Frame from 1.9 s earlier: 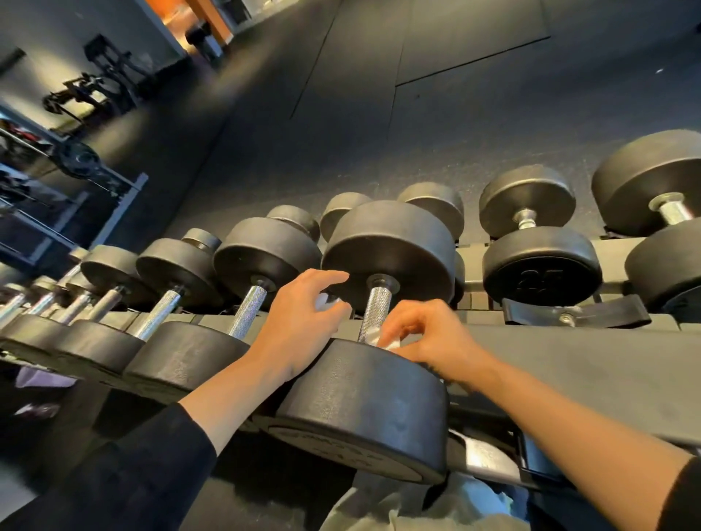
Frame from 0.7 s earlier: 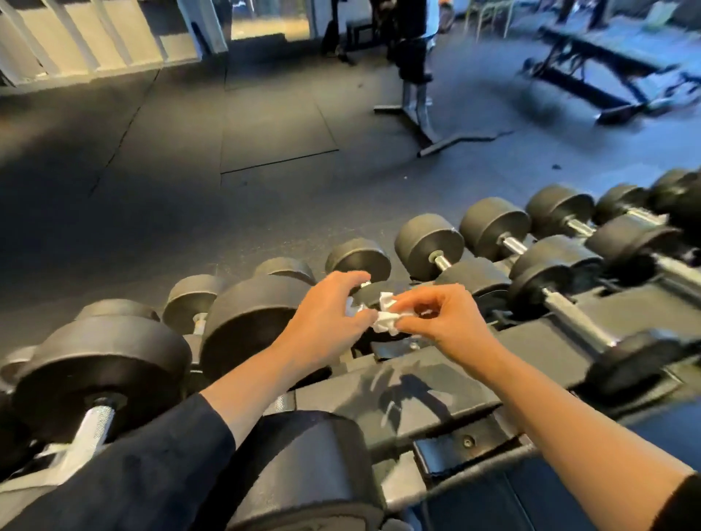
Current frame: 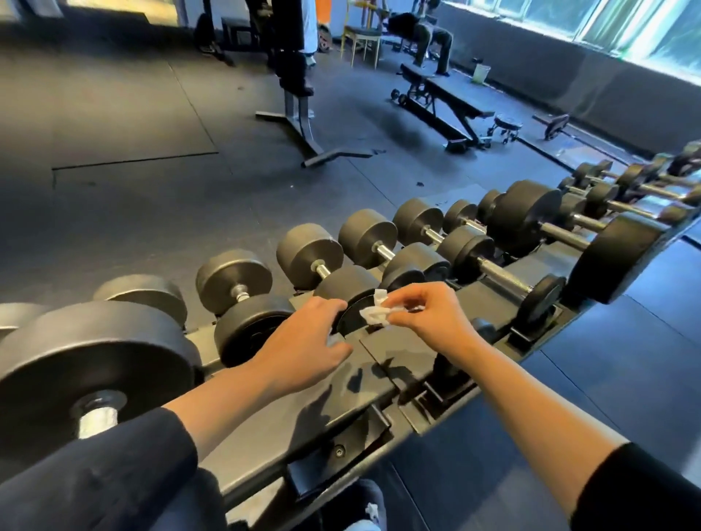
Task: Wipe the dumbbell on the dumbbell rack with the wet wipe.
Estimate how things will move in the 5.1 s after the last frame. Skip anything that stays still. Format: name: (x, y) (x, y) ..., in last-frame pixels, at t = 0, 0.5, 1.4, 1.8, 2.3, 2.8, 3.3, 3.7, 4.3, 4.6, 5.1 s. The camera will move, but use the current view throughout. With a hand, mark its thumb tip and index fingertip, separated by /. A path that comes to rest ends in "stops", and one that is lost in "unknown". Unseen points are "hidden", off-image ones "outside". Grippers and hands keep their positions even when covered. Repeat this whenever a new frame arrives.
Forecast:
white wet wipe: (378, 311) (405, 294) (424, 329) (424, 327) (418, 308) (442, 324) (418, 293) (434, 306) (427, 300) (424, 299) (455, 319)
left hand: (358, 335)/(357, 294) (400, 315)/(386, 279) (396, 326)/(386, 281) (397, 325)/(387, 285) (399, 325)/(389, 283) (394, 324)/(389, 284) (403, 310)/(397, 267) (412, 307)/(402, 264) (410, 312)/(402, 265) (414, 312)/(404, 265) (425, 314)/(408, 268)
right hand: (387, 315)/(381, 304) (412, 289)/(404, 285) (426, 320)/(416, 321) (426, 317)/(420, 318) (422, 301)/(418, 299) (446, 314)/(442, 312) (422, 290)/(414, 287) (435, 309)/(432, 307) (431, 299)/(419, 292) (423, 304)/(417, 297) (458, 323)/(457, 320)

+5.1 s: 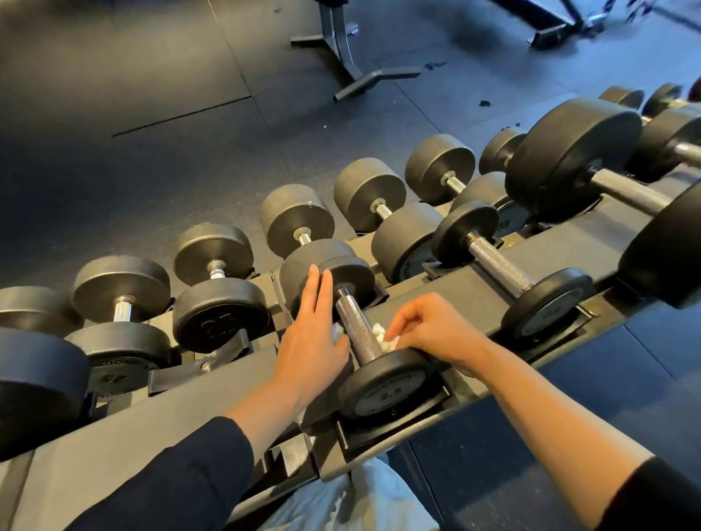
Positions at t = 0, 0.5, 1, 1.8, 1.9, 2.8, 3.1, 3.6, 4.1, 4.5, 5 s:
white wet wipe: (384, 338) (461, 268) (469, 236) (502, 276) (512, 288) (505, 266) (520, 274) (497, 237) (536, 261) (492, 241) (524, 268)
small crumpled white wipe: (336, 332) (391, 305) (440, 264) (452, 266) (452, 267) hidden hidden hidden (466, 260) stops
left hand: (349, 327)/(326, 265) (401, 295)/(396, 242) (447, 259)/(436, 214) (453, 264)/(440, 212) (452, 264)/(439, 212) (454, 261)/(443, 210) (455, 263)/(444, 212) (456, 269)/(446, 213) (469, 254)/(459, 204) (471, 256)/(467, 200) (471, 262)/(469, 203)
right hand: (390, 343)/(385, 342) (467, 280)/(461, 263) (488, 243)/(461, 231) (516, 275)/(492, 278) (525, 278)/(504, 286) (523, 267)/(510, 275) (531, 269)/(526, 271) (499, 239)/(478, 232) (532, 264)/(521, 259) (495, 252)/(483, 238) (540, 277)/(525, 267)

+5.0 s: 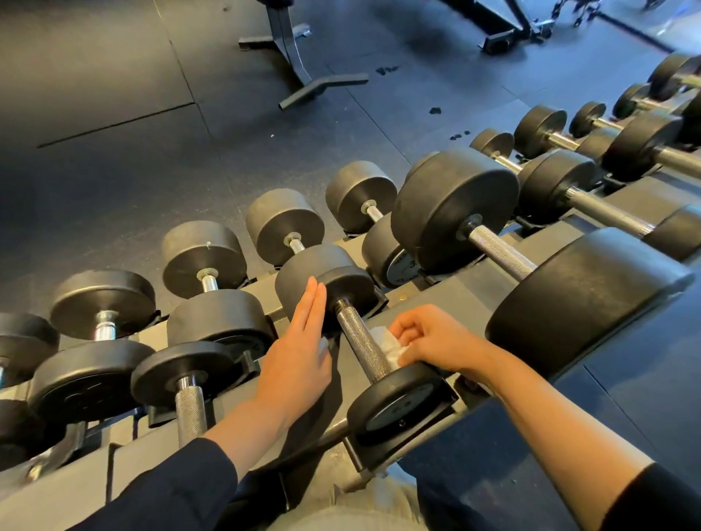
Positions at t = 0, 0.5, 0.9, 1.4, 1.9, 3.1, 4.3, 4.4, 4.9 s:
white wet wipe: (389, 346) (389, 353) (405, 296) (505, 210) (468, 250) (508, 259) (537, 243) (535, 243) (602, 191)
small crumpled white wipe: (324, 346) (326, 344) (353, 327) (419, 288) (444, 273) (450, 273) (509, 225) (507, 227) (514, 237)
left hand: (331, 342)/(318, 281) (334, 337)/(317, 281) (363, 323)/(351, 265) (427, 287)/(416, 226) (448, 277)/(430, 220) (457, 273)/(435, 216) (518, 210)/(491, 175) (517, 215)/(489, 180) (519, 216)/(491, 182)
right hand: (403, 358)/(391, 344) (384, 355)/(380, 355) (408, 308)/(404, 299) (514, 216)/(495, 206) (473, 244)/(445, 246) (517, 257)/(494, 255) (528, 262)/(511, 254) (525, 259)/(509, 252) (610, 184)/(621, 192)

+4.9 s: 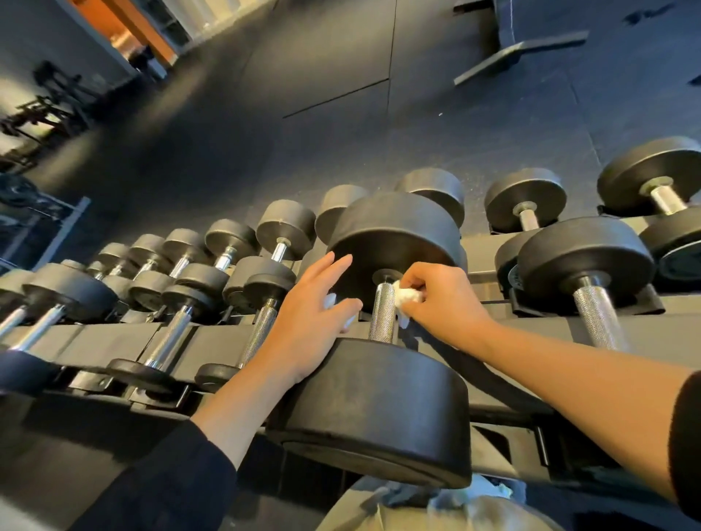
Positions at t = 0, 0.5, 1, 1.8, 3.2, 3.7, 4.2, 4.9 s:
white wet wipe: (405, 301) (397, 320) (391, 334) (587, 263) (573, 306) (603, 349) (641, 373) (631, 324)
small crumpled white wipe: (337, 310) (334, 309) (336, 307) hidden hidden (500, 289) (589, 307) (562, 321)
left hand: (357, 290)/(353, 245) (351, 289)/(347, 246) (353, 288)/(347, 245) (514, 292)/(541, 240) (504, 305)/(535, 246) (515, 295)/(560, 236) (606, 303)/(605, 223) (570, 313)/(542, 260)
right hand: (457, 296)/(417, 312) (386, 356)/(381, 352) (381, 345)/(370, 331) (603, 270)/(583, 250) (602, 305)/(577, 290) (617, 354)/(605, 349) (647, 376)/(617, 375) (629, 336)/(626, 331)

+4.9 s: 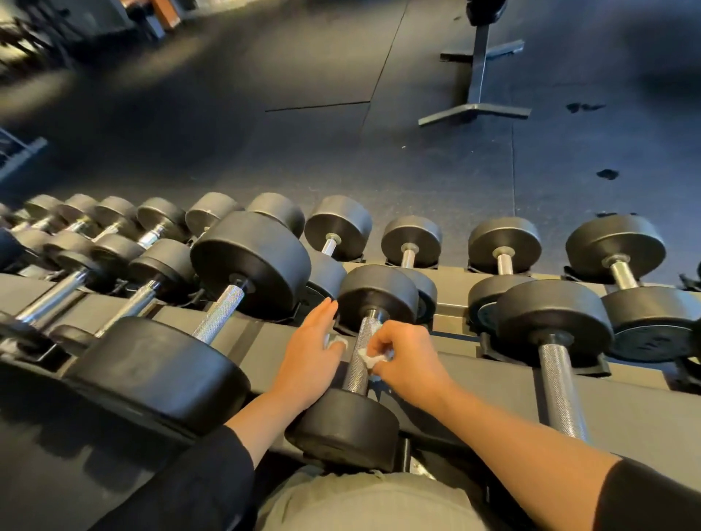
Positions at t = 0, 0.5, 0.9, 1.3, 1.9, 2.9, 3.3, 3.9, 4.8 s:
white wet wipe: (373, 350) (392, 346) (379, 364) (376, 366) (545, 307) (515, 390) (538, 384) (543, 374) (573, 411)
small crumpled white wipe: (335, 340) (332, 340) (325, 343) (375, 338) (460, 329) hidden hidden hidden (491, 376)
left hand: (341, 336)/(337, 293) (336, 333)/(332, 295) (325, 335)/(321, 298) (329, 334)/(328, 298) (469, 323)/(481, 280) (483, 363)/(510, 308) (486, 367)/(510, 313) (489, 365)/(509, 312) (491, 368)/(514, 316)
right hand: (371, 359)/(367, 355) (392, 344)/(390, 342) (378, 371)/(375, 366) (375, 362)/(371, 349) (550, 307)/(541, 304) (547, 393)/(528, 386) (563, 385)/(535, 368) (539, 365)/(537, 351) (583, 413)/(571, 400)

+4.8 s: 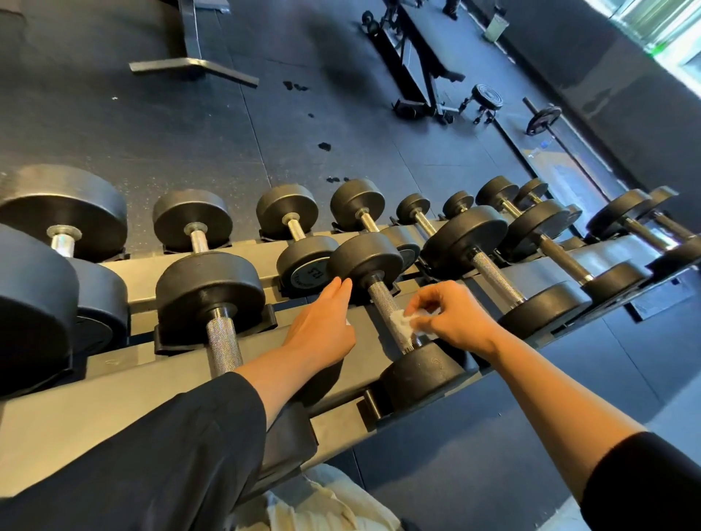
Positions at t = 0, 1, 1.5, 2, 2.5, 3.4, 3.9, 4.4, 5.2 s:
white wet wipe: (407, 323) (412, 313) (400, 302) (417, 322) (424, 304) (487, 252) (483, 275) (482, 251) (505, 260)
small crumpled white wipe: (348, 324) (384, 322) (395, 318) (396, 320) (398, 318) (434, 285) (441, 293) stops
left hand: (348, 318)/(350, 269) (389, 314)/(369, 271) (399, 310)/(383, 277) (399, 311)/(388, 283) (401, 308)/(389, 277) (439, 281)/(436, 245) (441, 287)/(438, 248) (442, 286)/(438, 247) (446, 284)/(442, 243)
right hand: (412, 322)/(405, 316) (411, 306)/(407, 309) (402, 311)/(395, 292) (417, 334)/(419, 327) (424, 313)/(429, 299) (488, 257)/(482, 245) (494, 277)/(478, 274) (491, 251)/(481, 243) (512, 261)/(506, 255)

